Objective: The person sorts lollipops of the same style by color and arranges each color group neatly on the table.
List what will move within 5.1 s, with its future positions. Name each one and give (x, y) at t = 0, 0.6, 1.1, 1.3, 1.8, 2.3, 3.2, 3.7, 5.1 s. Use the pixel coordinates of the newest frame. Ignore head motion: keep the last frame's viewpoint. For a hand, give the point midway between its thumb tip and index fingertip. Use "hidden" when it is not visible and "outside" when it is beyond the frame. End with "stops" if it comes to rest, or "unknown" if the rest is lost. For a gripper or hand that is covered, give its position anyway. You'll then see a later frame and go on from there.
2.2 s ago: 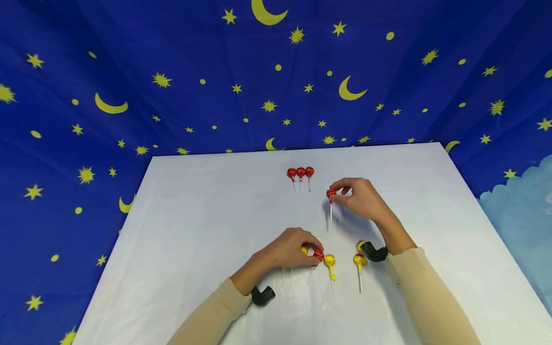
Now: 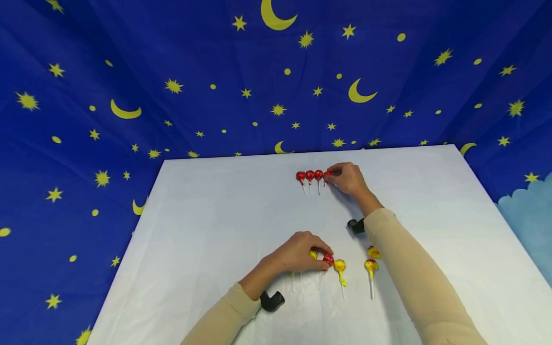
right hand: (325, 175) (325, 175) (329, 169) (330, 169) (333, 175) (334, 186) (345, 203) (355, 220) (374, 256)

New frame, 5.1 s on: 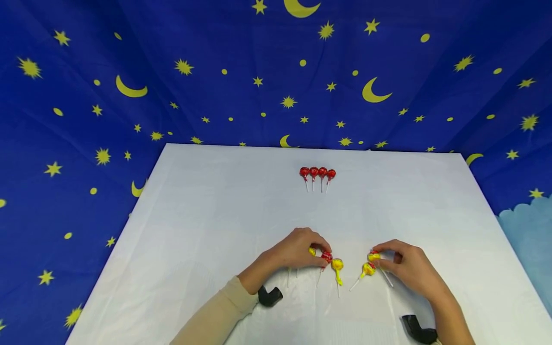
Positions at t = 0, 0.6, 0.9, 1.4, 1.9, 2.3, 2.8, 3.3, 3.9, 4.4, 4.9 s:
red lollipop: (326, 258) (327, 258) (327, 256) (324, 246) (316, 229) (307, 208) (304, 203) (299, 195) (296, 183) (295, 176) (295, 171)
left hand: (326, 260) (326, 261) (327, 258) (325, 248) (315, 229) (307, 208) (303, 202) (299, 195) (296, 181) (295, 173) (295, 168)

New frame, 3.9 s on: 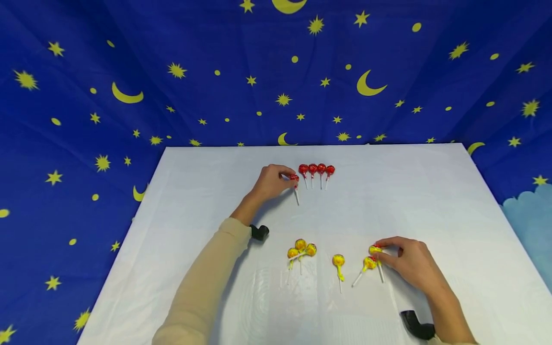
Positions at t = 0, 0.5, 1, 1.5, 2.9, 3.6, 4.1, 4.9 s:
red lollipop: (294, 180) (293, 174) stops
left hand: (295, 178) (293, 171) (293, 165) (292, 167) (282, 168) (283, 187) (289, 202) (293, 229)

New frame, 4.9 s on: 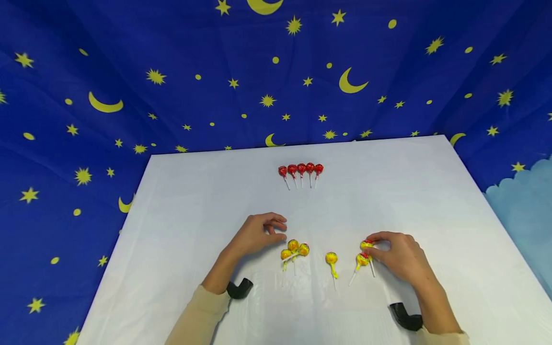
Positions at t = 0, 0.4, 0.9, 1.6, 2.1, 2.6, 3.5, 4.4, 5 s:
yellow lollipop: (367, 246) (367, 246) (366, 246) (365, 246) (367, 240) (363, 233) (340, 220) (317, 202) (307, 196)
left hand: (284, 231) (283, 245) (285, 256) stops
right hand: (363, 246) (363, 247) (364, 248) (361, 247) (364, 241) (360, 232) (338, 220) (313, 202) (305, 195)

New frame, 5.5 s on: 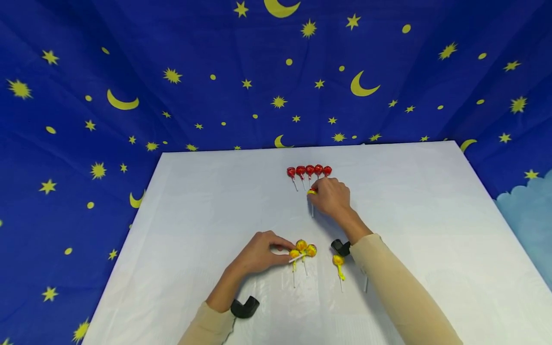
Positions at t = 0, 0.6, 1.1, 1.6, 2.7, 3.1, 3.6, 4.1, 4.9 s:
yellow lollipop: (294, 255) (295, 255) (295, 255) (295, 255) (294, 255) (294, 255) (295, 254) (294, 253) (289, 240)
left hand: (292, 254) (292, 254) (292, 254) (292, 254) (291, 254) (291, 254) (292, 254) (291, 253) (287, 238)
right hand: (310, 193) (309, 190) (311, 188) (314, 189) (341, 222) (354, 237) (363, 256) (362, 264) (363, 264)

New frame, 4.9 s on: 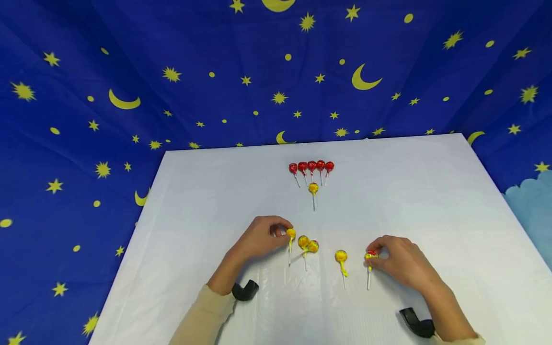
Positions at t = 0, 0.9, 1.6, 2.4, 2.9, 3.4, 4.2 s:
yellow lollipop: (291, 236) (301, 202) (304, 191) stops
left hand: (289, 234) (298, 200) (303, 189) (302, 187) (299, 191) (297, 212) (303, 242)

